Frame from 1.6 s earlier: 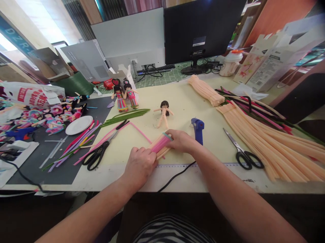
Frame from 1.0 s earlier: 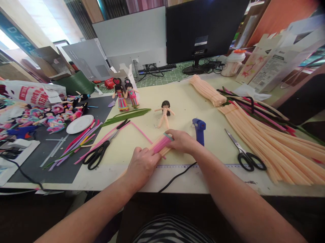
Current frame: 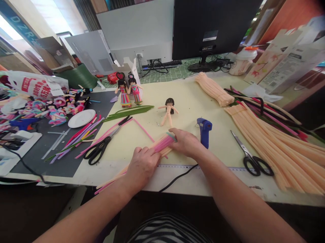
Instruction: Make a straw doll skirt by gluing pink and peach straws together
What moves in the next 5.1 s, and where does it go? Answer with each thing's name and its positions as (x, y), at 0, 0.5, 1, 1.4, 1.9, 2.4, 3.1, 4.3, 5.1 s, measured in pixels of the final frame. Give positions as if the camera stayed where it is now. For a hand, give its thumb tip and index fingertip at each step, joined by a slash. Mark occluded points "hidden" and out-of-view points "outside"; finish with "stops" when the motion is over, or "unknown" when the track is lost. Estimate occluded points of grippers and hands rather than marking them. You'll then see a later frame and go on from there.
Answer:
bundle of pink and peach straws: (156, 146) (155, 147) (154, 147) (154, 146) (154, 146) (153, 147) (151, 148) (150, 149) (149, 148)
right hand: (171, 144)/(169, 132) (172, 144)/(169, 132) (169, 145)/(169, 133) (169, 146)/(168, 134) (170, 146)/(168, 133) (163, 147)/(167, 132) stops

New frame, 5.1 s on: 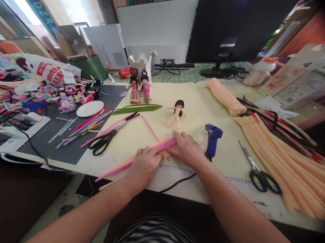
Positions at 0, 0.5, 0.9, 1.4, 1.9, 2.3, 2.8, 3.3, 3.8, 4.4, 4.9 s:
black-handled scissors with silver blades: (257, 171) (257, 171) (257, 171) (257, 171) (257, 171) (257, 171) (257, 171) (257, 171) (257, 169) (210, 191) (178, 179)
right hand: (169, 148)/(173, 135) (169, 148)/(173, 136) (169, 147)/(173, 135) (169, 147)/(174, 132) (170, 149)/(173, 133) (169, 150)/(173, 133) (170, 153)/(173, 133) (177, 151)/(178, 133) (262, 179)/(261, 171) (218, 206)/(209, 184) (186, 191)/(179, 174)

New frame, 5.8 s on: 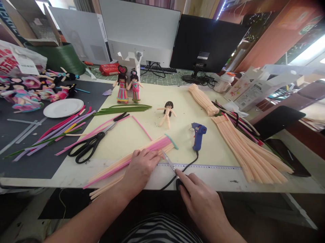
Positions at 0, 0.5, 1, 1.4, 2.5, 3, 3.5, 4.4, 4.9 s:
bundle of pink and peach straws: (148, 148) (148, 148) (148, 147) (148, 148) (149, 149) (153, 148) (150, 150) (141, 156) (141, 157)
black-handled scissors with silver blades: (176, 173) (174, 173) (173, 172) (174, 173) (174, 172) (179, 186) stops
blue hot glue gun: (199, 133) (199, 133) (199, 133) (199, 133) (199, 133) (199, 133) (198, 136) (195, 142) (209, 148)
left hand: (157, 162)/(162, 157) (157, 161)/(161, 157) (156, 162)/(161, 156) (157, 162)/(161, 157) (156, 163)/(162, 157) (148, 153)/(149, 154) (146, 156)/(148, 144) (167, 167)/(167, 166) (165, 165)/(165, 167)
right hand: (183, 184)/(176, 170) (182, 184)/(175, 171) (184, 183)/(175, 171) (183, 184)/(174, 171) (186, 183)/(175, 170) (192, 168)/(192, 156) unknown

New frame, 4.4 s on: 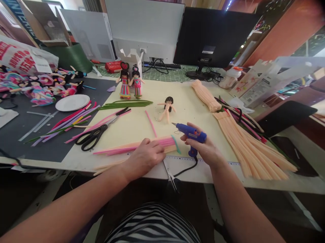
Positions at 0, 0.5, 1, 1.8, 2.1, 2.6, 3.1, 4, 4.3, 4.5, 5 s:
blue hot glue gun: (193, 136) (206, 142) (237, 192) (185, 157) (179, 151) (176, 145) stops
left hand: (163, 157)/(164, 157) (162, 155)/(161, 158) (162, 155)/(162, 157) (153, 144)/(152, 142) (152, 140)/(154, 140) (153, 136)/(154, 138) stops
right hand: (187, 139)/(188, 123) (200, 144)/(203, 130) (229, 191)/(231, 167) (178, 155)/(180, 139) (171, 149)/(175, 136) (167, 142)/(172, 134) (167, 142)/(171, 133) (168, 145)/(170, 135) stops

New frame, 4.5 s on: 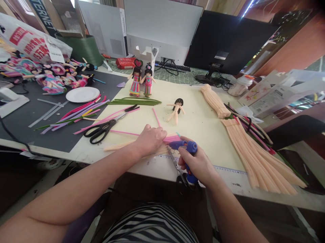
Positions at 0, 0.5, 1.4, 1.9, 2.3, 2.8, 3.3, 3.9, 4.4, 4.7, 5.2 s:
blue hot glue gun: (185, 148) (186, 148) (192, 151) (190, 151) (189, 150) (189, 150) (188, 149) stops
left hand: (162, 138)/(161, 140) (163, 138)/(161, 140) (163, 144)/(159, 147) (164, 144)/(160, 147) (164, 145)/(160, 147) (166, 145)/(160, 147) (165, 144)/(160, 147) (165, 145)/(161, 147) (162, 139)/(160, 142) stops
right hand: (179, 147)/(180, 137) (179, 147)/(181, 137) (187, 148)/(188, 139) (185, 148)/(185, 139) (183, 147)/(184, 138) (183, 147)/(184, 138) stops

